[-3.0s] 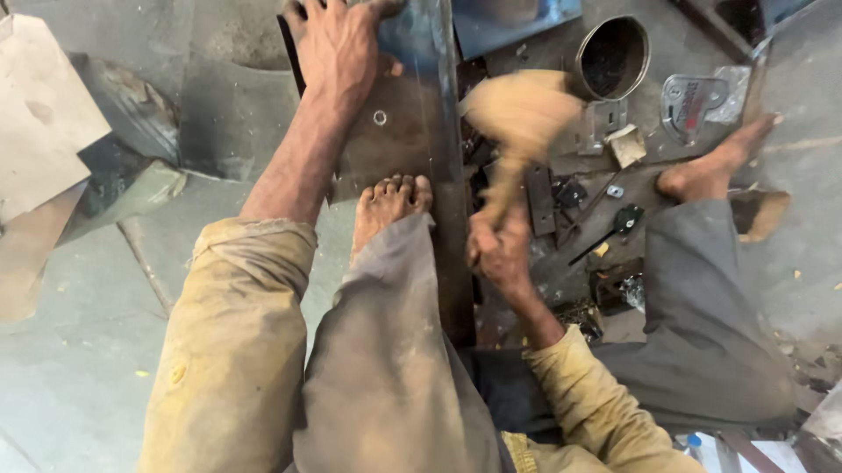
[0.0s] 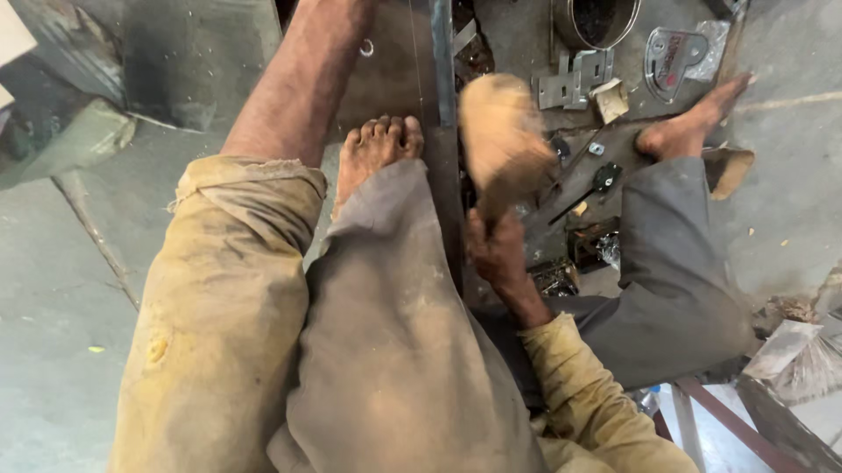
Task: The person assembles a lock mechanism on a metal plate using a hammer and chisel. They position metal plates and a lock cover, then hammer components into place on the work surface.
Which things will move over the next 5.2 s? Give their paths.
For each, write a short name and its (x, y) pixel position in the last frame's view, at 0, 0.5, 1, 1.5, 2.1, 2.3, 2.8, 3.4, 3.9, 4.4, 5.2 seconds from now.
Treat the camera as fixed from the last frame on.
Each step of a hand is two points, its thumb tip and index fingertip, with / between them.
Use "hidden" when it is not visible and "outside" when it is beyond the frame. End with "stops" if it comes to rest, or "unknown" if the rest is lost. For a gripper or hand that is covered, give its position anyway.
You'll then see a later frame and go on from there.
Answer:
wooden mallet: (503, 155) (509, 101) (519, 315) (645, 83) outside (508, 21) (471, 46) (480, 35) (441, 6) (441, 69) (576, 147)
large steel plate with holes: hidden (361, 45) outside (398, 38) (391, 34) (378, 38) (373, 48) (369, 50) (364, 48) (369, 48) (380, 26)
right hand: (473, 218)/(478, 220) (475, 173)/(490, 161) (453, 261)/(451, 248) (578, 178)/(582, 153) (514, 106)/(527, 84) (464, 160)/(470, 123) (440, 164)/(451, 138) (448, 140)/(463, 120) (436, 125)/(460, 111) (443, 156)/(470, 123) (494, 227)/(502, 206)

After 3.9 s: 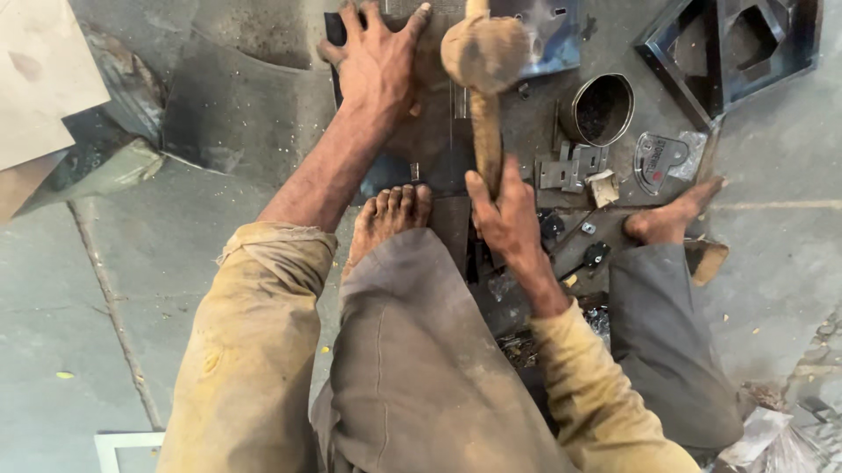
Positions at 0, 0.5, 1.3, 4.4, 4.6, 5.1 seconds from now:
wooden mallet: (484, 81) (476, 131) (588, 210) (516, 218) (523, 190) (523, 162)
large steel plate with holes: (408, 105) (410, 105) (425, 89) (416, 89) (407, 95) (415, 85)
left hand: (411, 104)/(426, 1) (409, 95)/(424, 3) (431, 101)/(435, 11) (425, 96)/(396, 35) (426, 99)/(407, 20) (422, 71)/(399, 47)
right hand: (469, 177)/(488, 168) (469, 205)/(495, 179) (511, 273)/(519, 255) (473, 261)/(478, 263) (482, 245)/(483, 256) (487, 226)/(493, 214)

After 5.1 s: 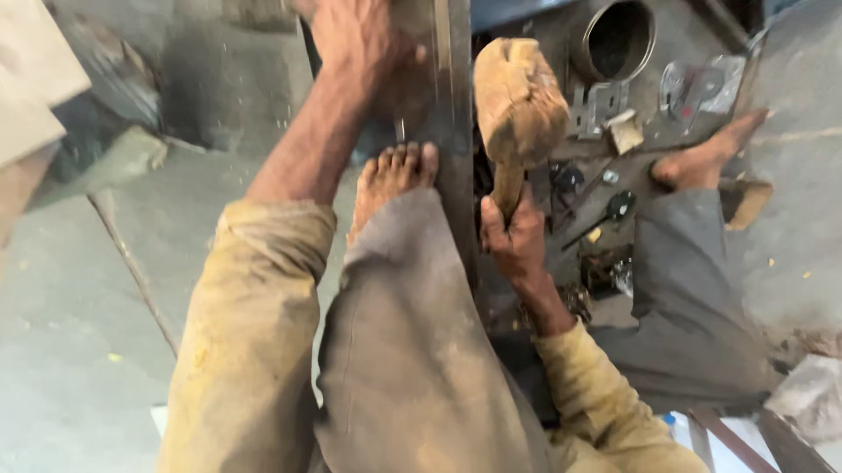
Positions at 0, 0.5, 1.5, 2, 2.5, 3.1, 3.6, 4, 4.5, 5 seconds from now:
wooden mallet: (517, 125) (495, 175) (515, 10) outside outside outside outside (451, 59) (544, 293) (486, 179)
large steel plate with holes: (397, 55) (397, 39) (384, 77) (383, 84) (385, 77) (384, 73) (385, 71) (381, 80) (391, 80) (412, 39)
left hand: (402, 38)/(375, 15) (412, 66)/outside (405, 82)/outside (403, 85)/outside (407, 78)/outside (405, 82)/outside (404, 75)/outside (393, 73)/outside (387, 139)/(312, 71) (402, 108)/(341, 32)
right hand: (484, 198)/(492, 185) (480, 246)/(485, 238) (459, 118)/(482, 83) (475, 109)/(489, 85) (485, 117)/(508, 80) (478, 112)/(497, 84) (468, 114)/(487, 89) (461, 160)/(482, 129) (484, 268)/(488, 252) (527, 202)/(547, 186)

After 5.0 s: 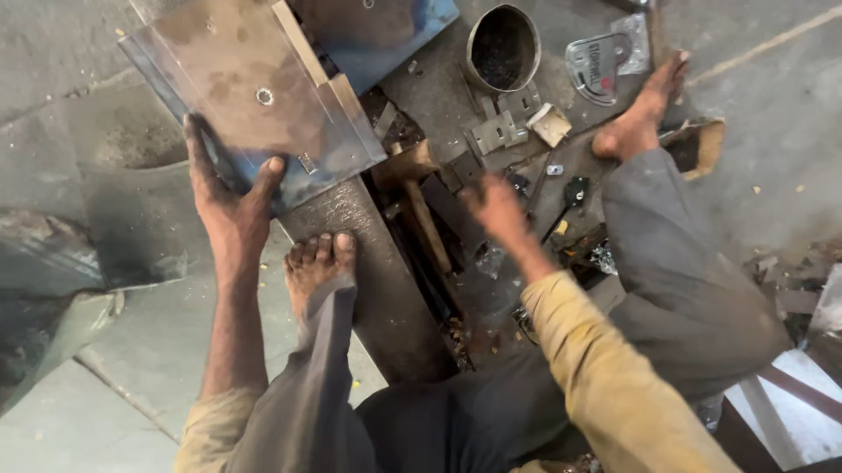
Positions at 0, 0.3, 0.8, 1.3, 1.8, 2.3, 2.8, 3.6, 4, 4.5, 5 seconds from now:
large steel plate with holes: (261, 92) (269, 93) (248, 93) (248, 93) (256, 111) (260, 116) (265, 116) (233, 110) (240, 105) (266, 103) (254, 95)
silver lock cover with keyhole: (493, 133) (467, 129) (410, 122) (273, 154) (270, 152) (270, 152) (273, 153) (243, 164) (247, 159) (274, 173) (281, 158)
left hand: (281, 161)/(184, 115) (288, 199)/(207, 147) (283, 198)/(214, 129) (286, 198)/(239, 136) (288, 196)/(243, 136) (290, 195)/(243, 136) (296, 193)/(234, 133) (245, 169)/(208, 152) (249, 162)/(207, 137) (273, 173)/(235, 151) (271, 161)/(236, 144)
right hand: (469, 189)/(484, 166) (524, 150)/(509, 117) (423, 160)/(425, 95) (330, 179)/(292, 109) (327, 171)/(294, 111) (326, 168)/(296, 111) (326, 172)/(297, 113) (311, 181)/(288, 118) (315, 184)/(288, 116) (328, 196)/(310, 127) (507, 39)/(507, 26)

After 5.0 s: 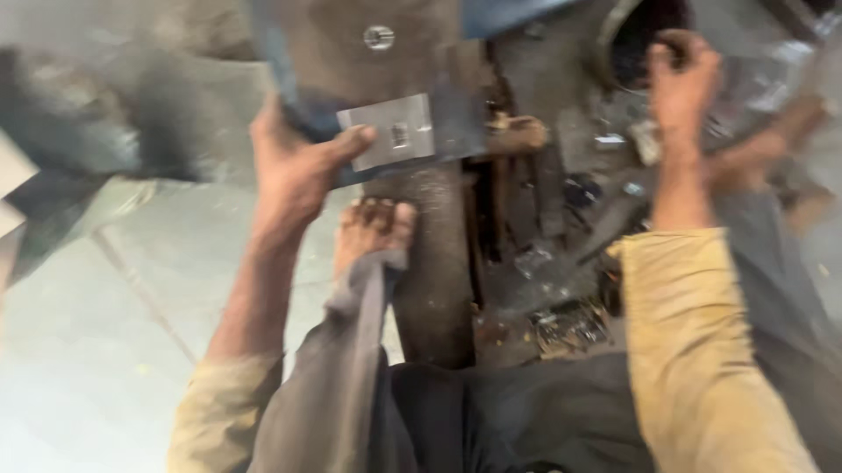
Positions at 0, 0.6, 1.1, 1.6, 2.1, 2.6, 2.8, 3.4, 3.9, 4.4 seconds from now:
large steel plate with holes: (376, 39) (366, 30) (378, 38) (377, 49) (374, 58) (378, 61) (377, 64) (357, 35) (349, 19) (313, 15)
silver lock cover with keyhole: (388, 131) (379, 118) (387, 115) (384, 118) (382, 116) (384, 113) (385, 114) (369, 119) (366, 103) (336, 80)
left hand: (372, 128)/(333, 92) (360, 115)/(331, 83) (365, 115)/(327, 75) (365, 113)/(319, 73) (362, 115)/(314, 59) (363, 115)/(316, 60) (363, 113)/(316, 59) (349, 117)/(321, 87) (345, 104)/(313, 71) (307, 81)/(267, 44)
right hand: (654, 47)/(662, 31) (635, 37)/(639, 16) (539, 99)/(559, 48) (419, 153)/(428, 82) (417, 151)/(425, 83) (419, 150)/(427, 82) (418, 150)/(426, 82) (625, 52)/(635, 40) (645, 29)/(644, 23) (676, 59)/(678, 49)

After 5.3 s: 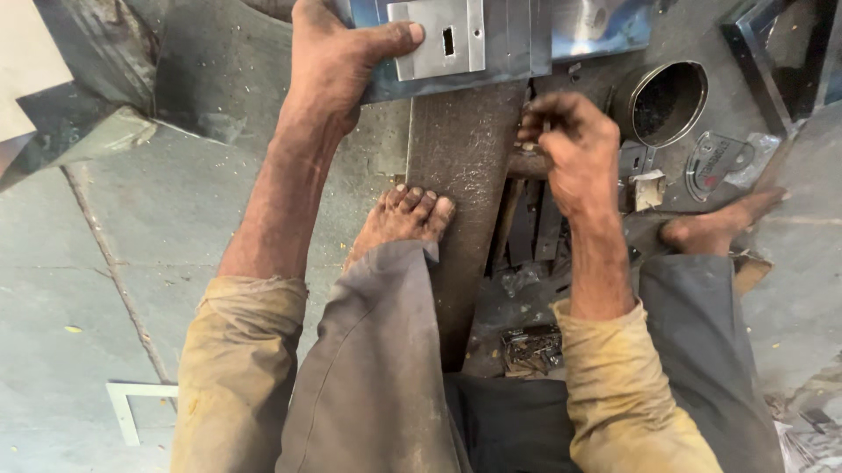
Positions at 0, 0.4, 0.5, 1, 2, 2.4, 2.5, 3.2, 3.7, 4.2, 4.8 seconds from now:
wooden mallet: (521, 177) (521, 177) (521, 177) (521, 177) (521, 177) (521, 177) (521, 177) (521, 177) (521, 177) (532, 168) (571, 160)
large steel plate with holes: (500, 26) (503, 36) (505, 40) (500, 49) (428, 83) (432, 81) (497, 61) (380, 22) outside outside outside
silver lock cover with keyhole: (438, 35) (443, 33) (443, 41) (442, 49) (440, 51) (442, 53) (443, 55) (440, 47) (432, 35) (452, 48) (430, 45)
small dark metal nut: hidden hidden hidden hidden (464, 66) (462, 64) (464, 65) (460, 68) (452, 59) (468, 76) (442, 71)
left hand: (416, 30)/outside (417, 23)/(400, 7) (421, 32)/(397, 2) (421, 39)/(405, 21) (417, 40)/(400, 33) (417, 41)/(403, 36) (415, 44)/(401, 41) (421, 46)/outside (423, 43)/outside (439, 48)/outside (421, 56)/outside
right hand: (531, 130)/(532, 106) (550, 177)/(549, 176) (544, 183)/(549, 181) (539, 182)/(540, 176) (456, 79)/(468, 55) (487, 88)/(501, 73) (543, 125)/(547, 124) (457, 251)/(460, 248) (473, 243)/(492, 224) (506, 208)/(530, 196) (531, 213)/(542, 210)

